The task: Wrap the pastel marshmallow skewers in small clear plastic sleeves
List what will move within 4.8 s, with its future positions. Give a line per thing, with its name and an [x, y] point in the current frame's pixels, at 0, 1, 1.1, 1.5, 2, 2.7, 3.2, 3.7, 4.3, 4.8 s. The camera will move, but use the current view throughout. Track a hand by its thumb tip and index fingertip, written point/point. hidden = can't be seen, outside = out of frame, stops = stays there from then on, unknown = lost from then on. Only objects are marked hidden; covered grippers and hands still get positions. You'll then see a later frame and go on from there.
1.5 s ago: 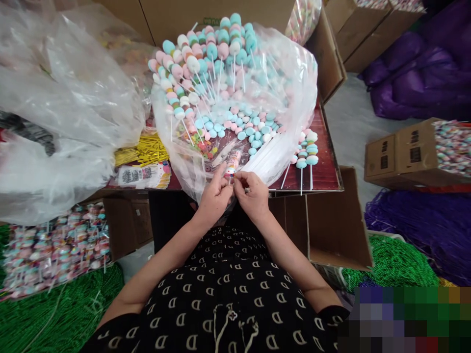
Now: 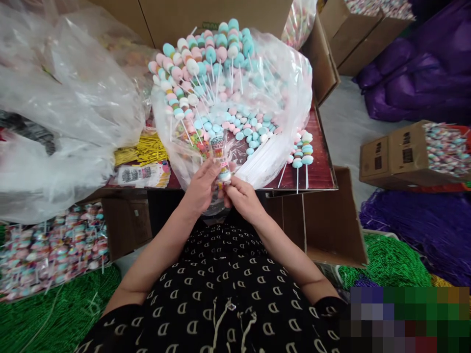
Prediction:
marshmallow skewer in printed sleeve: [222, 167] [205, 156] [206, 154] [201, 153] [198, 159] [217, 160] [117, 165] [116, 169] [144, 157] [185, 159]
gold twist tie: hidden hidden hidden hidden hidden hidden hidden hidden [160, 170] [183, 179]
left hand: [222, 162]/[227, 164] [224, 175]/[217, 185] [223, 176]/[218, 186] [215, 157]/[218, 151] [213, 167]/[216, 182] [210, 179]/[214, 181] [125, 175]/[143, 188] [123, 173]/[140, 187] [156, 172]/[162, 183] [184, 172]/[187, 185]
right hand: [225, 188]/[221, 194] [226, 183]/[218, 187] [226, 183]/[217, 187] [222, 188]/[215, 192] [220, 190]/[221, 202] [202, 172]/[209, 164] [159, 154]/[159, 155] [164, 150]/[167, 153] [163, 173]/[165, 174] [193, 179]/[190, 180]

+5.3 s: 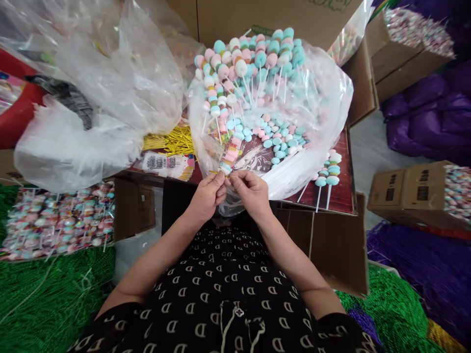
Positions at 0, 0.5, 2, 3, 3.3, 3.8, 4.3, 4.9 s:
marshmallow skewer in printed sleeve: [231, 156] [250, 172] [246, 157] [245, 189] [248, 183] [280, 189] [336, 229] hidden
gold twist tie: [222, 174] [237, 189] [237, 184] hidden hidden hidden hidden hidden
clear printed plastic sleeve: hidden hidden hidden hidden hidden hidden [167, 164] [176, 168]
left hand: [227, 169]/[226, 185] [244, 185]/[230, 206] [236, 177]/[239, 163] [228, 158]/[240, 188] [250, 176]/[237, 201] [270, 204]/[275, 195] [201, 171]/[203, 167] [172, 159]/[172, 163]
right hand: [231, 177]/[228, 179] [239, 192]/[231, 198] [244, 176]/[244, 186] [247, 180]/[246, 185] [255, 178]/[253, 182] [296, 198]/[283, 203] [359, 237]/[368, 246] [320, 203]/[320, 202]

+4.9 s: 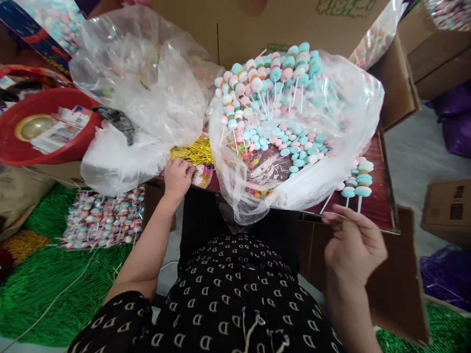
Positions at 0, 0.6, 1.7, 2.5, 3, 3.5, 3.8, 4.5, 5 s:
clear printed plastic sleeve: [196, 176] [265, 183] [281, 194] [311, 194] [291, 174] [306, 194] [301, 196] [289, 197] [275, 186]
pastel marshmallow skewer with white tip: [364, 179] [364, 179] [364, 179] [364, 179] [367, 179] [363, 164] [325, 164] [293, 170] [317, 202]
left hand: [193, 167]/[192, 171] [256, 183]/[254, 173] [265, 186]/[256, 196] [276, 185]/[270, 189] [276, 182]/[264, 181] [273, 191]/[269, 193] [275, 194]/[269, 196] [275, 187]/[267, 193] [264, 179]/[255, 181]
right hand: [346, 215]/[345, 214] [268, 179]/[263, 183] [293, 188]/[286, 200] [350, 195]/[325, 201] [375, 206]/[366, 205] [355, 202]/[344, 205] [335, 199]/[322, 201] [305, 203]/[294, 202] [339, 226]/[329, 225]

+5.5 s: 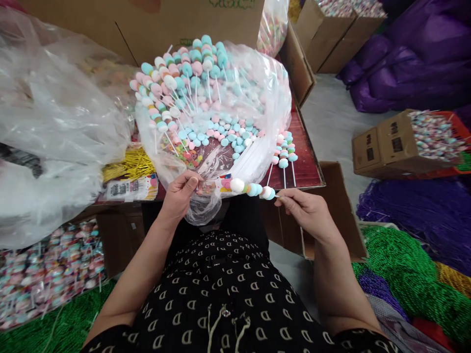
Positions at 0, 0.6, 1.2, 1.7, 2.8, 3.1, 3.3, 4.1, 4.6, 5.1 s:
clear printed plastic sleeve: [210, 183] [212, 189] [210, 184] [193, 160] [183, 153] [178, 148] [179, 143] [178, 157] [174, 164] [184, 159]
pastel marshmallow skewer with white tip: [253, 189] [248, 196] [238, 193] [227, 181] [209, 176] [206, 176] [207, 173] [206, 180] [207, 182] [211, 182]
left hand: [198, 178]/[199, 182] [204, 185]/[205, 188] [205, 175]/[205, 174] [186, 152]/[195, 138] [219, 170]/[213, 156] [207, 160]/[215, 165] [213, 171]/[220, 165] [205, 167]/[210, 167] [195, 158]/[198, 162] [187, 167]/[197, 155]
right hand: [281, 197]/[275, 200] [274, 199]/[275, 201] [262, 202]/[261, 202] [246, 196]/[245, 195] [226, 197]/[224, 201] [221, 197]/[219, 199] [224, 194]/[218, 196] [227, 197]/[220, 203] [223, 196]/[220, 196] [228, 195]/[222, 201]

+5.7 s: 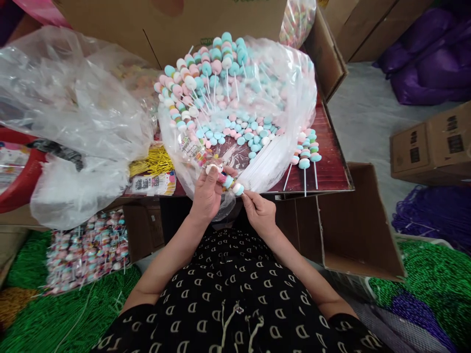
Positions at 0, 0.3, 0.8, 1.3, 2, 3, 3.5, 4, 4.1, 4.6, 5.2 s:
clear printed plastic sleeve: [200, 159] [197, 160] [197, 165] [201, 162] [195, 163] [199, 164] [199, 169] [195, 168] [186, 167] [211, 172] [223, 183]
pastel marshmallow skewer with white tip: [226, 180] [224, 182] [227, 183] [225, 181] [223, 183] [228, 183] [226, 186] [225, 185] [231, 180] [246, 154] [241, 159]
left hand: [219, 164]/[221, 167] [201, 157]/[209, 157] [196, 155]/[201, 162] [219, 167]/[222, 169] [212, 166]/[218, 166] [197, 158]/[192, 159] [204, 160]/[198, 164] [194, 156]/[188, 161] [180, 152]/[179, 157] [208, 163]/[205, 167] [217, 171]/[214, 175]
right hand: [241, 196]/[236, 196] [242, 197]/[236, 197] [246, 198]/[238, 201] [241, 198]/[235, 196] [241, 197]/[238, 200] [245, 196]/[244, 201] [242, 198]/[243, 202] [243, 199]/[241, 204] [246, 199]/[244, 202] [229, 183]/[231, 177] [231, 185]/[230, 187]

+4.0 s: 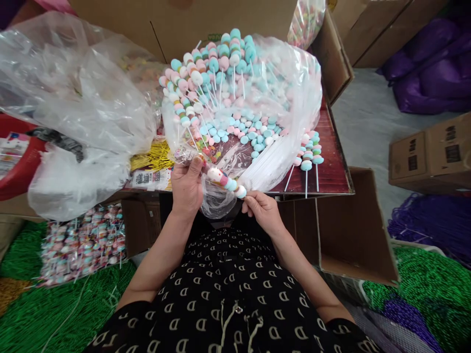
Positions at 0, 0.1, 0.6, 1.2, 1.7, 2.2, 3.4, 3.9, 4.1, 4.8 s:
clear printed plastic sleeve: [199, 164] [190, 163] [214, 169] [225, 181] [228, 179] [216, 172] [217, 172] [223, 176] stops
pastel marshmallow skewer with white tip: [227, 182] [234, 179] [250, 152] [245, 158] [254, 154] [260, 182] [256, 186] [249, 189] [249, 186] [240, 183]
left hand: [199, 152]/[192, 156] [185, 147]/[183, 152] [212, 159]/[209, 164] [220, 168]/[216, 172] [222, 168]/[213, 176] [201, 153]/[201, 166] [212, 154]/[204, 165] [221, 160]/[209, 167] [224, 161]/[211, 168] [226, 162]/[217, 163]
right hand: [245, 197]/[242, 203] [247, 198]/[245, 201] [231, 181]/[233, 175] [234, 183]/[232, 185] [242, 179]/[243, 186] [268, 201]/[259, 207] [278, 202]/[271, 202] [272, 201]/[267, 202] [269, 200]/[264, 202] [259, 200]/[256, 202]

